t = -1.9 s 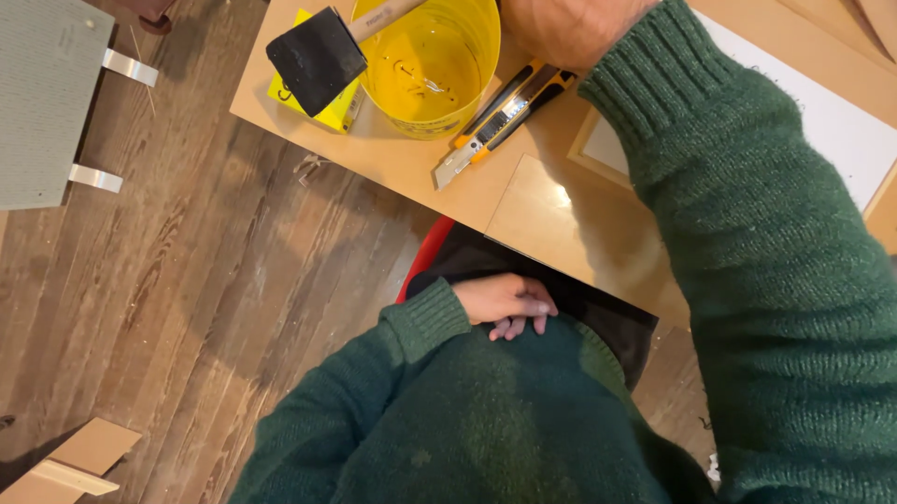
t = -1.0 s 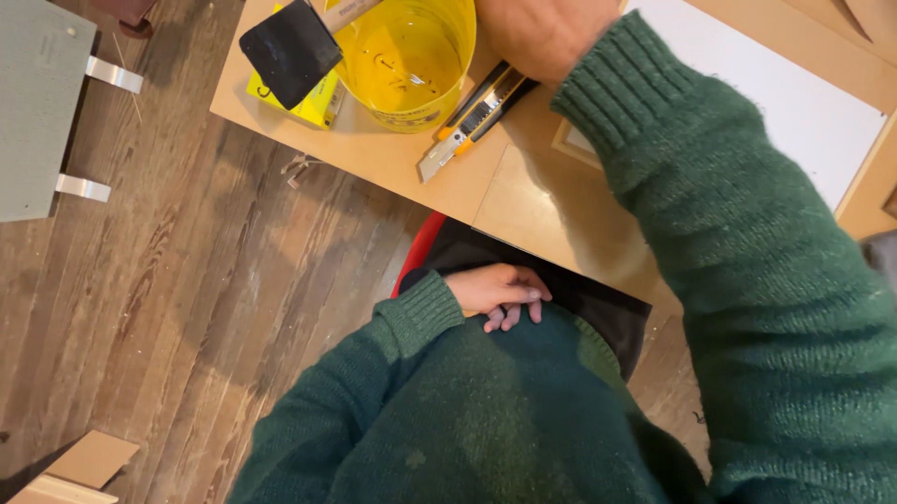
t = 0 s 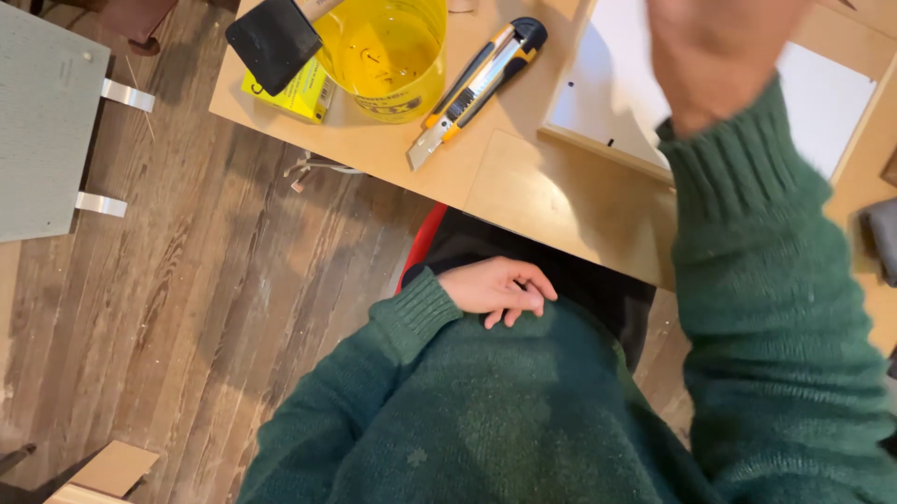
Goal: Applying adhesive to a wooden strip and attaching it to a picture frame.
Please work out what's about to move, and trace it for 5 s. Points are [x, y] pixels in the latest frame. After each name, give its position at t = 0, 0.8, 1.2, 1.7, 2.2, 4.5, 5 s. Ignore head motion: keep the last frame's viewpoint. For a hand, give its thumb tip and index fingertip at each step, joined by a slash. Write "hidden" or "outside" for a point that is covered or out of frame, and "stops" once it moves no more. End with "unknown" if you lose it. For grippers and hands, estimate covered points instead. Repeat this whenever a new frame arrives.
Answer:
brown paper tape strip: [726, 84] [597, 213] [640, 270] [666, 252] [665, 260] [660, 268] [629, 257]
left hand: [537, 302]/[549, 301] [647, 263]/[680, 244] [575, 238]/[590, 225] [584, 213]/[573, 214] [580, 211]/[565, 212] [549, 240]/[565, 221] [547, 241]/[562, 221]
right hand: outside [691, 340]/[733, 323] [732, 324]/[769, 324] [774, 289]/[817, 294] [765, 296]/[820, 297] unknown

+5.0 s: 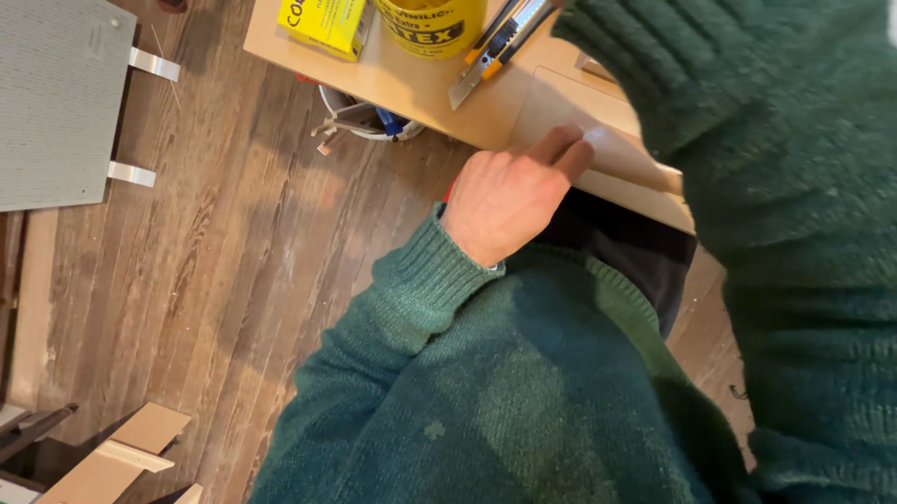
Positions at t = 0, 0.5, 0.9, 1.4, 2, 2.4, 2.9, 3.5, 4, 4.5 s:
brown paper tape strip: [652, 168] [726, 195] [772, 224] [835, 255] stops
black foam brush with wooden handle: hidden hidden [738, 168] [700, 173] [716, 180] [733, 183] [736, 196] [729, 200] [724, 207] [728, 208]
left hand: [559, 175]/[575, 152] [563, 186]/[583, 166] [571, 189]/[595, 170] [581, 84]/[590, 75] [596, 130]/[594, 107] [599, 135]/[593, 112] [589, 142]/[592, 112] [598, 145]/[606, 118] [592, 182]/[602, 173] [562, 51]/[555, 61]

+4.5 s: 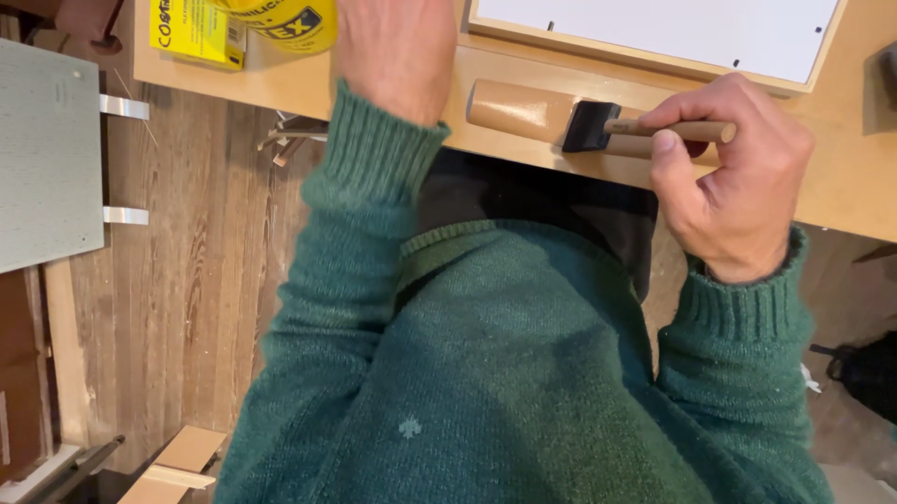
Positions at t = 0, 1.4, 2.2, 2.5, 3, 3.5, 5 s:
black foam brush with wooden handle: [635, 127] [630, 104] [875, 136] [600, 106] [846, 169] [584, 121] [764, 157]
yellow and black utility knife: hidden [448, 74] [456, 86] [460, 88] [459, 90] [467, 89] [470, 92]
left hand: outside/[417, 11] [474, 101]/[435, 36] [477, 112]/[445, 41] [480, 113]/[449, 40] [473, 116]/[447, 40] [480, 113]/[457, 37] [479, 111]/[455, 45]
right hand: [679, 131]/[670, 127] [675, 84]/[664, 92] [895, 192]/[890, 190] [653, 86]/[670, 87] [896, 185]/[873, 191] [613, 104]/[637, 117] [824, 157]/[836, 160]

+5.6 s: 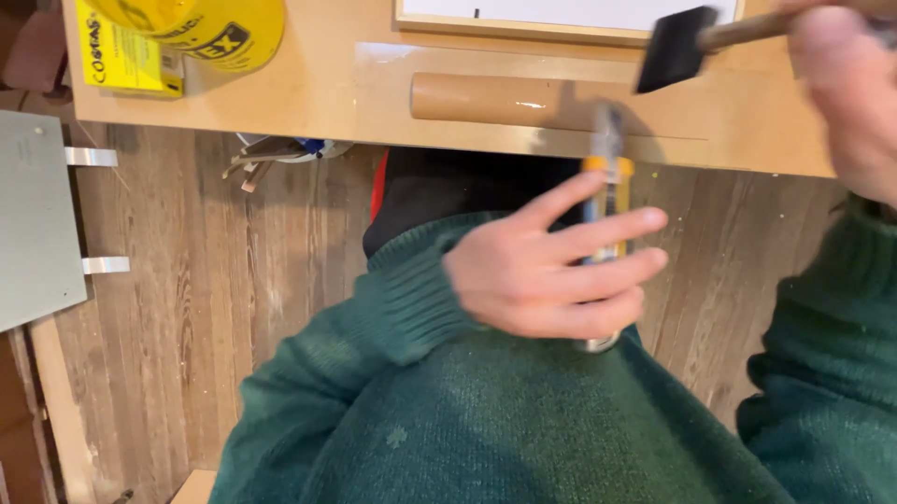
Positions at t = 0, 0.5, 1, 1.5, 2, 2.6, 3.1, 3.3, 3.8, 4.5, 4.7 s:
black foam brush with wooden handle: [743, 31] [476, 65] [444, 60] [413, 70] [506, 29] [490, 46] [432, 46] [454, 64] [459, 74] outside [529, 93]
yellow and black utility knife: [605, 224] [606, 205] [602, 206] [605, 205] [603, 203] [603, 202] [606, 207] [606, 208] [607, 209] [495, 213] [445, 181]
left hand: [617, 295]/[623, 282] [622, 262]/[640, 247] [615, 261]/[640, 244] [615, 260]/[640, 245] [617, 259]/[640, 242] [614, 260]/[660, 237] [610, 267]/[654, 247] [613, 268]/[656, 245] [614, 268]/[653, 250] [521, 271]/[529, 249] [465, 210]/[468, 186]
right hand: [843, 35]/[800, 25] [484, 87]/[499, 70] [443, 86]/[445, 68] [413, 96]/[437, 78] [504, 48]/[511, 29] [487, 73]/[510, 58] [420, 67]/[419, 41] [463, 92]/[477, 79] [460, 100]/[481, 88] [599, 38]/[585, 20] [569, 82]/[573, 72]

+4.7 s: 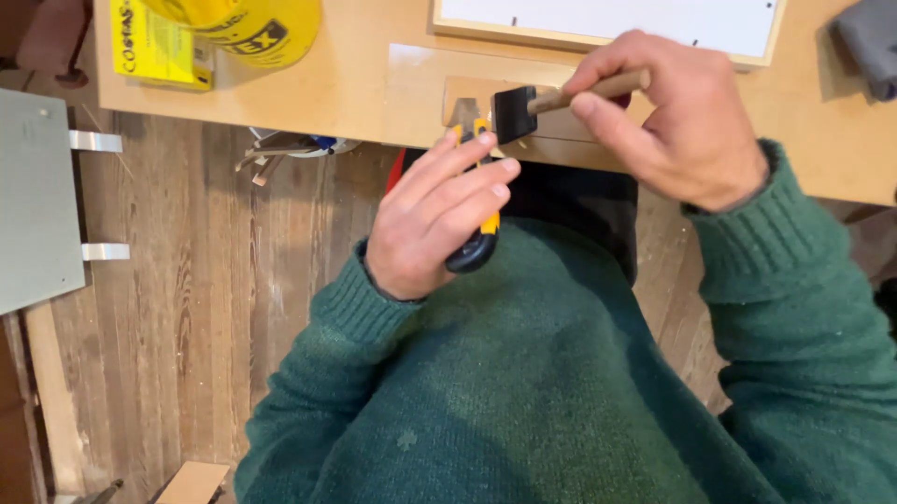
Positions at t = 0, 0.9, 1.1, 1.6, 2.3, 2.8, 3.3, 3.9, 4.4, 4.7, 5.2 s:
black foam brush with wooden handle: [561, 98] [650, 75] [830, 108] [797, 129] [624, 5] hidden hidden outside outside outside hidden
yellow and black utility knife: [474, 182] [406, 165] [377, 139] [382, 108] [378, 109] [368, 124] [374, 114] [377, 81] [353, 93] stops
left hand: [490, 212]/[498, 189] [413, 176]/[414, 164] [382, 146]/[384, 138] [401, 154]/[412, 130] [392, 164]/[403, 128] [394, 166]/[397, 127] [388, 169]/[398, 128] [364, 167]/[392, 121] [400, 174]/[384, 123] [412, 176]/[402, 132] [493, 245]/[492, 215]
right hand: [600, 90]/[604, 80] [642, 45]/[669, 66] [875, 104]/[875, 113] [845, 116]/[847, 129] [686, 58]/[700, 32] unknown

